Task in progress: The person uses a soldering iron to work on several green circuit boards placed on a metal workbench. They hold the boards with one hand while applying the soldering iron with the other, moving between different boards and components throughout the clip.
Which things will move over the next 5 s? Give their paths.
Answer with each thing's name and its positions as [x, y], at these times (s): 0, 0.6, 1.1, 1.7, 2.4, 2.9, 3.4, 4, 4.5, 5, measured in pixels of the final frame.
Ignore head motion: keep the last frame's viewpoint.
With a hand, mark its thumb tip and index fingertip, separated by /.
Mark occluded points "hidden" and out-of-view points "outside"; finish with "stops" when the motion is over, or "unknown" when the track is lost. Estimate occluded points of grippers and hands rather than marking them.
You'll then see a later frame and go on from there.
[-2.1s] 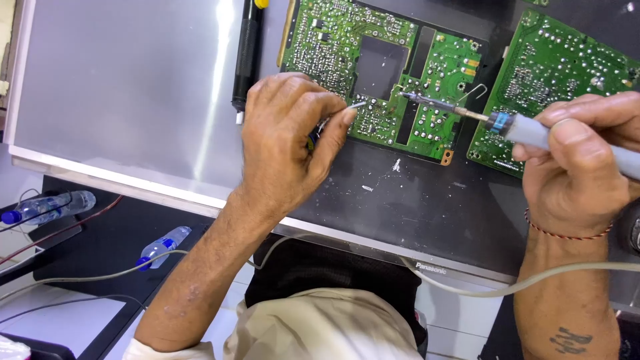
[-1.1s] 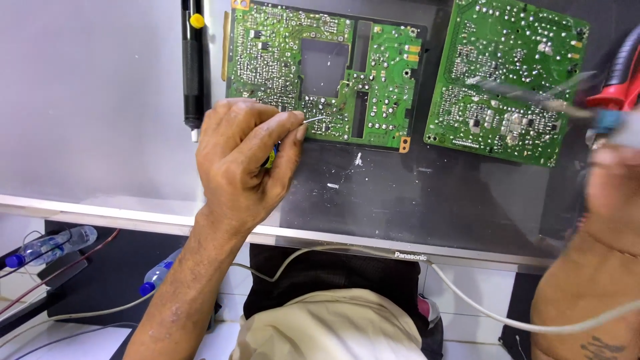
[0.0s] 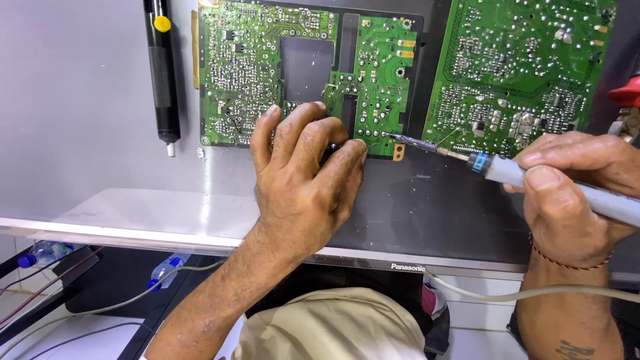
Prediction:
left hand: [360, 145]/[358, 148] [353, 142]/[352, 145] [340, 144]/[342, 145] [362, 141]/[360, 139] [364, 139]/[363, 141] [359, 138]/[363, 141] [362, 137]/[366, 137] [369, 142]/[365, 146] [372, 138]/[366, 143] [373, 139]/[367, 144]
right hand: [538, 168]/[544, 162] [534, 168]/[543, 164] [527, 164]/[534, 162] [525, 161]/[527, 158] [520, 158]/[522, 163] [517, 159]/[521, 165] [520, 159]/[525, 158] [520, 159]/[521, 160] [514, 157]/[515, 160] [519, 157]/[521, 157]

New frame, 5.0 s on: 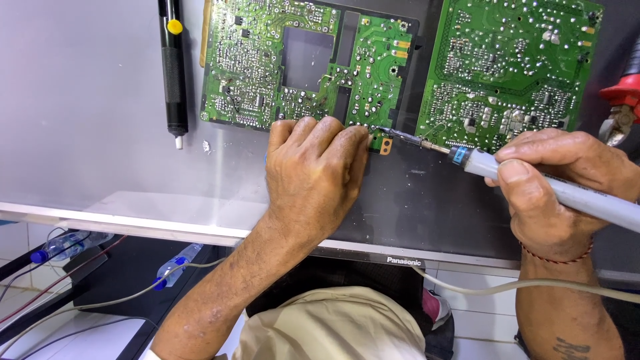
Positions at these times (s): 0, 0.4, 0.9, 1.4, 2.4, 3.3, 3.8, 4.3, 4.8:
grey soldering iron: [490, 167] [489, 166] [486, 168] [450, 170] [500, 112] [432, 136] [414, 136] stops
green circuit board with rectangular cutouts: [306, 68] [306, 68] [300, 67] [288, 57] [279, 37] [287, 22] [283, 26] stops
blue and yellow solder wire spool: hidden [283, 148] [277, 151] [264, 150] [249, 153] [244, 159] [228, 168] stops
left hand: [367, 132]/[361, 137] [352, 158]/[349, 155] [338, 158]/[339, 154] [322, 156]/[326, 154] [312, 171]/[312, 168] [307, 167]/[303, 171] [295, 174]/[295, 173] stops
right hand: [508, 151]/[511, 152] [509, 152]/[513, 157] [504, 166]/[510, 156] [460, 173]/[468, 158] [535, 116]/[540, 104] [444, 124]/[452, 112] [425, 130]/[435, 122] [422, 130]/[433, 122] [418, 131]/[427, 123]

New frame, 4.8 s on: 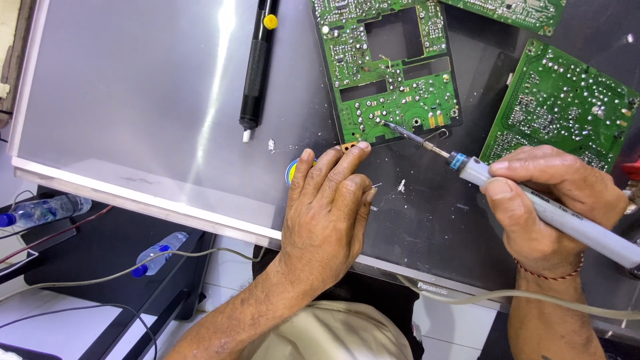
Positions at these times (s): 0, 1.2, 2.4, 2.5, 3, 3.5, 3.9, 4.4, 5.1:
grey soldering iron: [482, 176] [481, 178] [476, 183] [470, 189] [459, 202] [495, 180] [496, 163] [492, 163] [485, 171]
right hand: [493, 174]/[500, 167] [487, 180]/[500, 173] [474, 190]/[489, 184] [468, 200]/[480, 192] [449, 214]/[463, 203] [518, 177]/[523, 170] [521, 157]/[514, 160] [517, 157]/[506, 159] [501, 169]/[507, 163]

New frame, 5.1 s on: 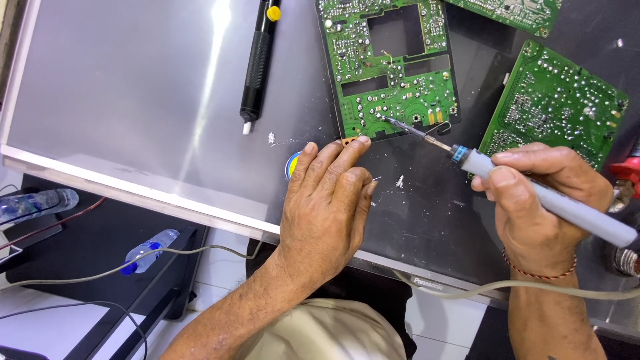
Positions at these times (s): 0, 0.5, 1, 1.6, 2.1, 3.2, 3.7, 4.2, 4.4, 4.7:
grey soldering iron: [483, 167] [467, 187] [450, 198] [434, 209] [454, 207] [474, 179] [445, 202] [433, 212] stops
right hand: [499, 165]/[504, 159] [465, 194]/[481, 191] [442, 209]/[457, 203] [420, 219]/[430, 215] [445, 222]/[460, 218] [489, 188]/[499, 179] [433, 215]/[449, 209] [420, 221]/[432, 217] [419, 222]/[433, 219] [421, 226]/[437, 222]

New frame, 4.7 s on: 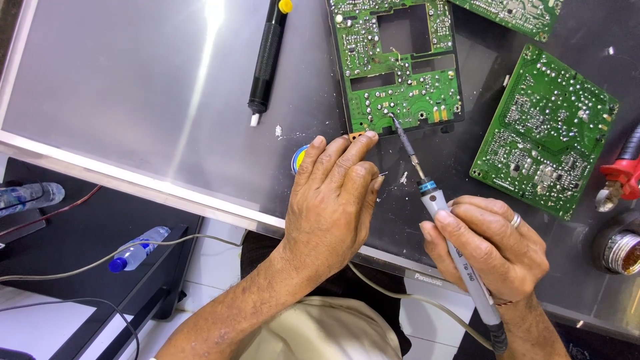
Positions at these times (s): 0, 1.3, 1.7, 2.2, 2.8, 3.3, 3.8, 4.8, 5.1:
grey soldering iron: [439, 209] [436, 206] [439, 209] [461, 199] [482, 184] [486, 182] [473, 190] [451, 203] [451, 203]
right hand: [425, 221]/[440, 217] [423, 218]/[437, 212] [430, 220]/[443, 214] [469, 206]/[482, 202] [506, 186]/[505, 179] [509, 183]/[506, 179] [486, 191]/[500, 187] [452, 211]/[463, 213] [450, 210]/[462, 212]

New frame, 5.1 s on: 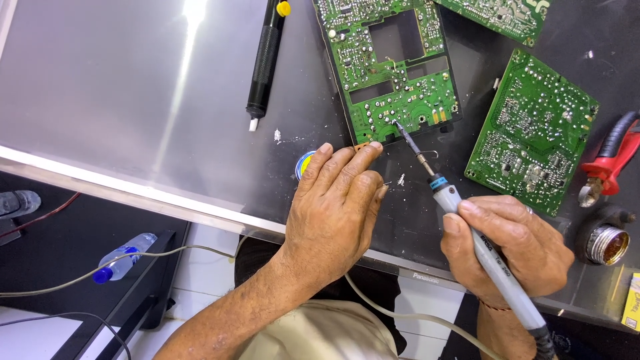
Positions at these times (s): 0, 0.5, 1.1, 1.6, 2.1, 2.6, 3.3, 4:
grey soldering iron: [452, 204] [451, 204] [465, 210] [452, 204] [454, 203] [477, 142] [476, 153] [470, 198]
right hand: [451, 211]/[463, 213] [451, 211]/[461, 213] [466, 221]/[479, 220] [451, 211]/[462, 213] [457, 205]/[464, 206] [483, 126]/[490, 128] [477, 143]/[484, 141] [462, 222]/[463, 204]

